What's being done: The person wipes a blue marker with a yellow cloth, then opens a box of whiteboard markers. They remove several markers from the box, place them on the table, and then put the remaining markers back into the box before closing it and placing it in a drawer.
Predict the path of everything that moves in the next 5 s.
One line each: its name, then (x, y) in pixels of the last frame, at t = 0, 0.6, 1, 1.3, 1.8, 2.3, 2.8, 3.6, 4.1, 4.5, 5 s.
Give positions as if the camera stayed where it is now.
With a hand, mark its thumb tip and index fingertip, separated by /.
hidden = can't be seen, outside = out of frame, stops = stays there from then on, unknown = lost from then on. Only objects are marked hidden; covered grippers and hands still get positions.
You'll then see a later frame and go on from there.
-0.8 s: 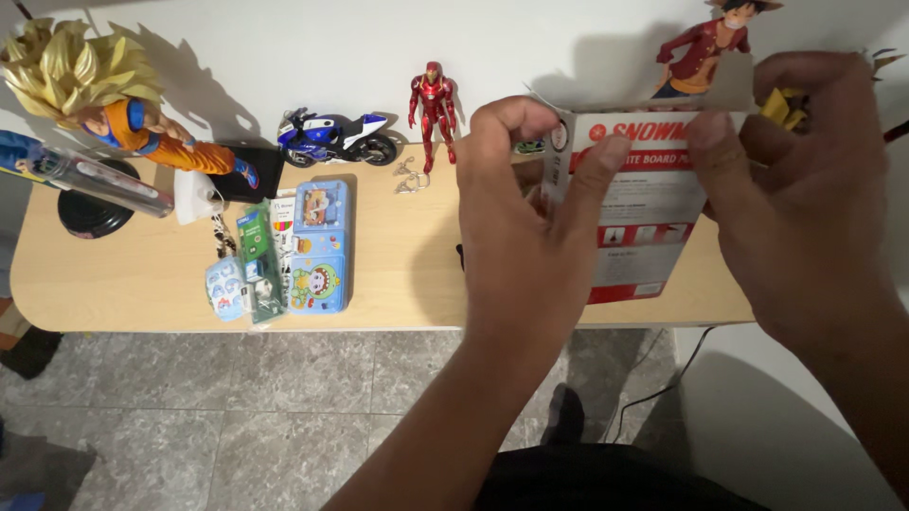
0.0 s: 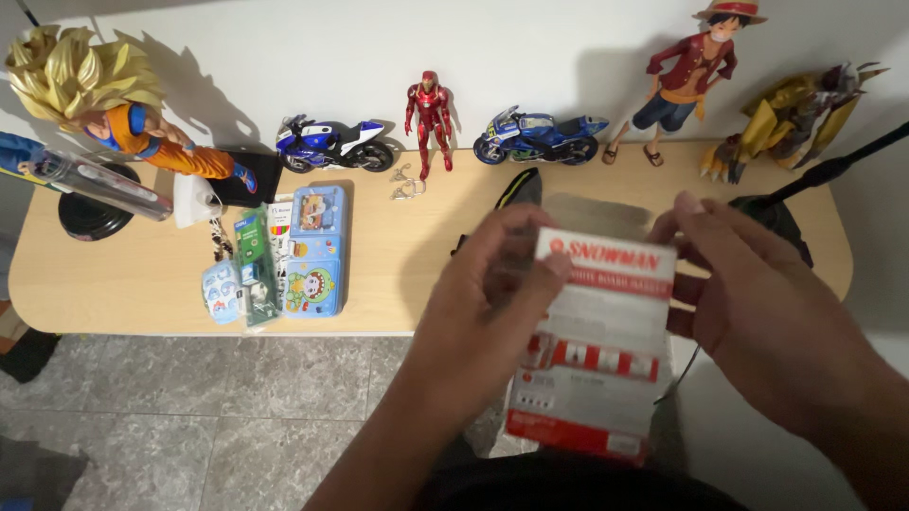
red and white Snowman marker box: (594, 341) (590, 363) (588, 374) (577, 383) (566, 391) (585, 383) (631, 319) (709, 384) (656, 425) (686, 416) (718, 377)
wooden drawer with white front: hidden hidden hidden hidden hidden hidden hidden (665, 324) (655, 356) (641, 361) (641, 361)
left hand: (557, 262)/(555, 238) (542, 264)/(544, 273) (535, 270)/(553, 267) (522, 282)/(540, 283) (522, 310)/(522, 310) (553, 317)/(544, 312) (587, 287)/(570, 274) (653, 343)/(622, 320) (626, 361)/(608, 337) (637, 346)/(623, 333) (656, 324)/(627, 294)
right hand: (682, 207)/(659, 250) (619, 268)/(604, 257) (615, 273)/(596, 273) (608, 278)/(578, 280) (605, 304)/(583, 299) (624, 297)/(594, 293) (660, 395)/(665, 331) (669, 390)/(668, 315) (669, 441)/(680, 393) (697, 421)/(675, 396) (732, 387)/(714, 388)

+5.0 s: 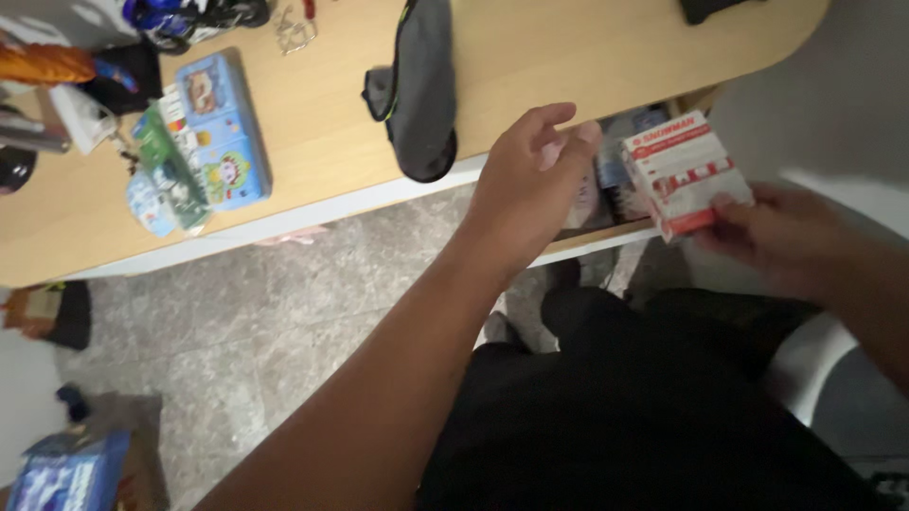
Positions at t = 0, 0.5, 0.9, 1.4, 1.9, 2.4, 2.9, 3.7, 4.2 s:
red and white Snowman marker box: (685, 173) (639, 159) (631, 155) (631, 155) hidden hidden hidden hidden hidden
wooden drawer with white front: (618, 192) (618, 192) (618, 192) (595, 182) (577, 145) hidden hidden hidden hidden
clear plastic tube of pens: (28, 128) (28, 128) (28, 128) (28, 128) (28, 128) (28, 128) (28, 128) outside (150, 37)
left hand: (596, 125)/(570, 105) (562, 134)/(543, 108) (545, 89)/(521, 70) outside/(490, 9) (347, 13)/(401, 35) (253, 92)/(316, 100) (36, 106)/outside (36, 129)/outside (185, 58)/(126, 5)
right hand: (723, 193)/(706, 202) (676, 184)/(682, 170) (674, 235)/(657, 246) (716, 186)/(663, 209) (722, 98)/(665, 130) (565, 175)/(542, 192) (307, 165)/(306, 181) (175, 99)/(189, 110) outside

